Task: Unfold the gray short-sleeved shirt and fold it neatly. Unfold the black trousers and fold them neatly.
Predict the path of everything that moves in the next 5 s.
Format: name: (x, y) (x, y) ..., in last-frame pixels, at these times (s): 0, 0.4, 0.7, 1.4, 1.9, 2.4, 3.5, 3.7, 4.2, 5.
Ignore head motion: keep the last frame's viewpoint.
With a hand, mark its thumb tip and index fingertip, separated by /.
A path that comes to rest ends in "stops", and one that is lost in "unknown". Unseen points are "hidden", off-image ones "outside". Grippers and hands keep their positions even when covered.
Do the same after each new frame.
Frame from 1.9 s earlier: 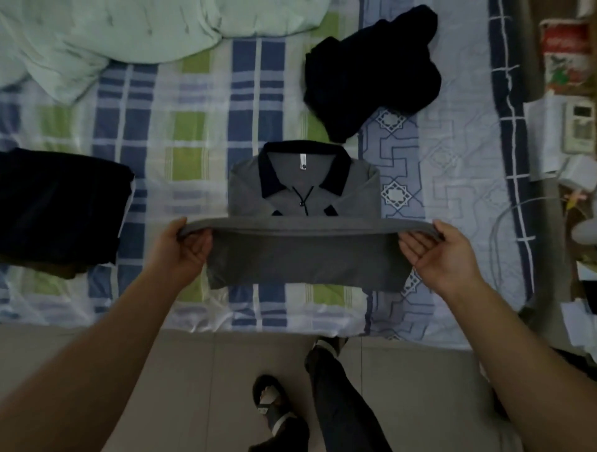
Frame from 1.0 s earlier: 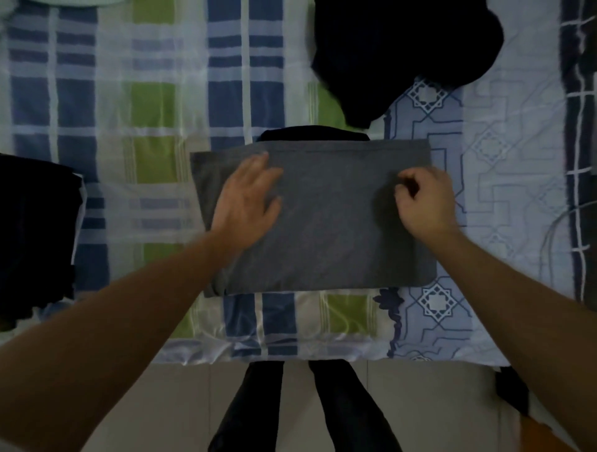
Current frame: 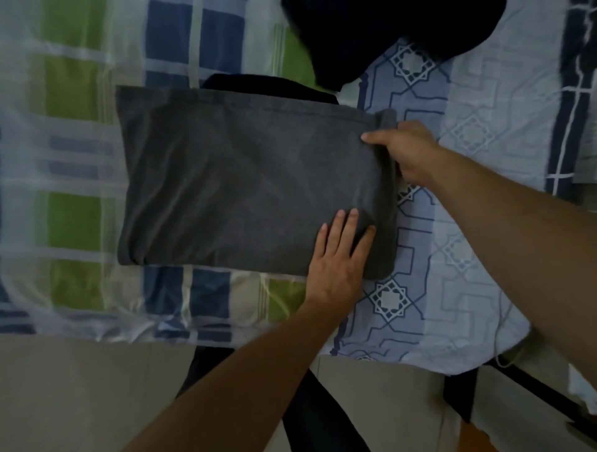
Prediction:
gray polo shirt with black collar: (259, 182) (271, 179) (229, 171) (201, 182) (199, 173) (211, 175) outside outside outside outside
left hand: (354, 269)/(366, 227) (363, 264)/(371, 217) (282, 236)/(294, 206) (170, 243)/(172, 242) (100, 233)/(99, 236) (177, 228)/(174, 216) outside outside outside (289, 177)/(269, 106)
right hand: (356, 136)/(369, 137) (371, 127)/(376, 122) (290, 55)/(299, 48) (156, 119)/(153, 110) (245, 145)/(260, 130) (239, 215)/(242, 214) outside outside (59, 127)/(54, 127) (345, 61)/(397, 29)

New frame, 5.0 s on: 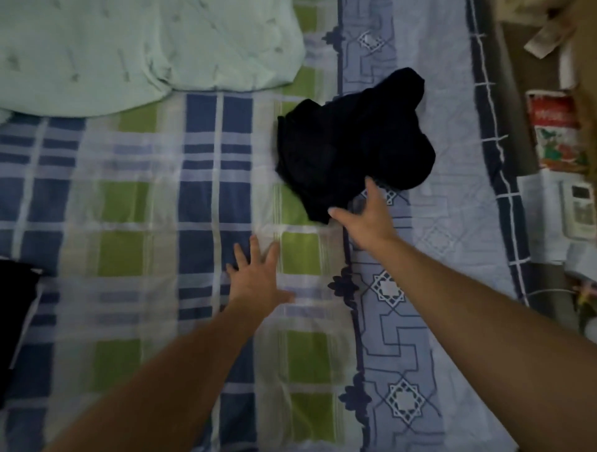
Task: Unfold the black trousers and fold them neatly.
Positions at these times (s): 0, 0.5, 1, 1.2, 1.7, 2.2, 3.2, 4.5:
black trousers: (356, 144) (361, 161) (367, 260) (373, 280) (532, 430) hidden hidden hidden
left hand: (295, 294)/(273, 239) (295, 294)/(273, 239) (319, 290)/(312, 288) (307, 327)/(305, 321) outside unknown
right hand: (328, 209)/(362, 179) (344, 244)/(336, 244) (355, 420)/(354, 435) outside outside unknown

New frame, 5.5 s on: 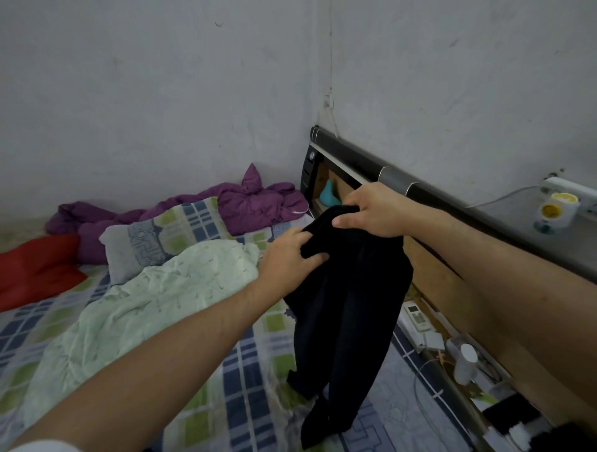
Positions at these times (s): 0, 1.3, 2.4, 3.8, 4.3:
black trousers: (350, 303) (304, 307) (357, 249) (283, 320) (259, 388)
left hand: (327, 253)/(319, 243) (314, 192)/(320, 217) (343, 193)/(351, 179) (191, 328)/(198, 302) (137, 421)/(155, 393)
right hand: (332, 219)/(351, 226) (305, 202)/(304, 209) (370, 342)/(335, 372) (363, 329)/(359, 327) (288, 428)/(285, 428)

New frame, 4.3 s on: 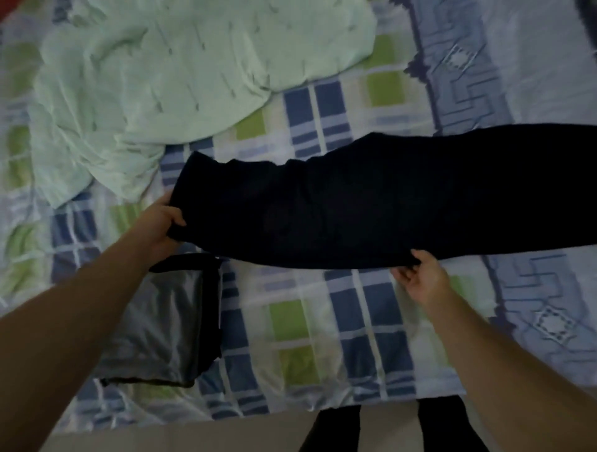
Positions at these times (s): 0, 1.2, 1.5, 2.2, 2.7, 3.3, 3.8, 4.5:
black trousers: (373, 200) (394, 204) (412, 203) (442, 201) (425, 203) (426, 205) (436, 202) (467, 210)
left hand: (182, 233)/(200, 192) (440, 254)/(448, 228) (449, 238)/(456, 218) (507, 234)/(491, 233) (467, 265)/(474, 233) (476, 253)/(492, 225) (465, 266)/(471, 227) (529, 236)/(517, 216)
right hand: (406, 253)/(401, 252) (590, 233)/(583, 233) (588, 214)/(587, 213) (570, 178)/(545, 180) outside outside outside outside

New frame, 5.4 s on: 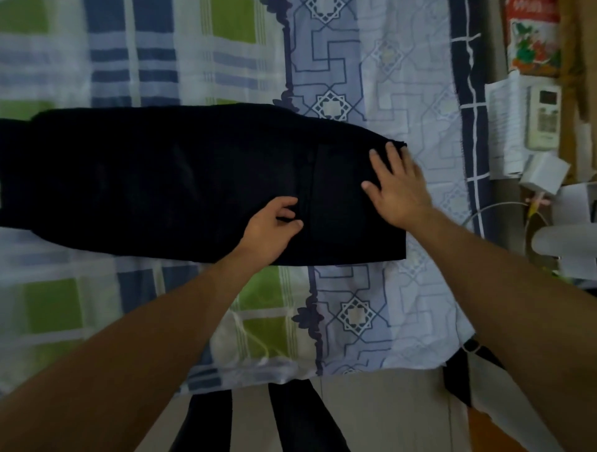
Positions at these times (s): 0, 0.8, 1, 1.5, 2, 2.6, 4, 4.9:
black trousers: (219, 185) (256, 197) (295, 207) (239, 200) (238, 198) (248, 202) (167, 189) (167, 205)
left hand: (298, 221)/(294, 201) (329, 234)/(326, 219) (354, 247)/(352, 233) (224, 199)/(232, 192) (265, 239)/(269, 223) (265, 250)/(265, 234) (132, 170)/(112, 180) (119, 182)/(118, 163)
right hand: (367, 181)/(377, 150) (432, 201)/(433, 197) (495, 199)/(485, 200) (275, 201)/(287, 177) (321, 231)/(322, 221) (351, 194)/(353, 200) (147, 274)/(149, 240) (213, 249)/(220, 236)

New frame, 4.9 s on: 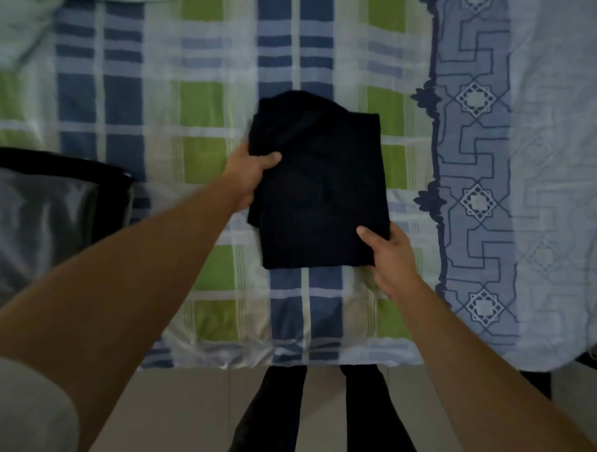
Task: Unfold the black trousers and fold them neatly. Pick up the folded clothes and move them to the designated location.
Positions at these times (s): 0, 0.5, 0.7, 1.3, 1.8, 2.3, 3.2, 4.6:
black trousers: (320, 185) (152, 268) outside outside outside (2, 228) (33, 231) hidden
stack of folded dark clothes: (110, 198) (110, 198) (110, 198) (110, 198) (110, 198) (106, 312) (61, 323) outside
left hand: (280, 161)/(273, 144) (35, 274)/(9, 251) outside outside outside outside outside unknown
right hand: (358, 230)/(363, 218) (250, 243)/(243, 222) (65, 227)/(28, 204) (39, 183)/(50, 177) (73, 203)/(119, 180) (15, 243)/(86, 226) (58, 241)/(106, 226) unknown

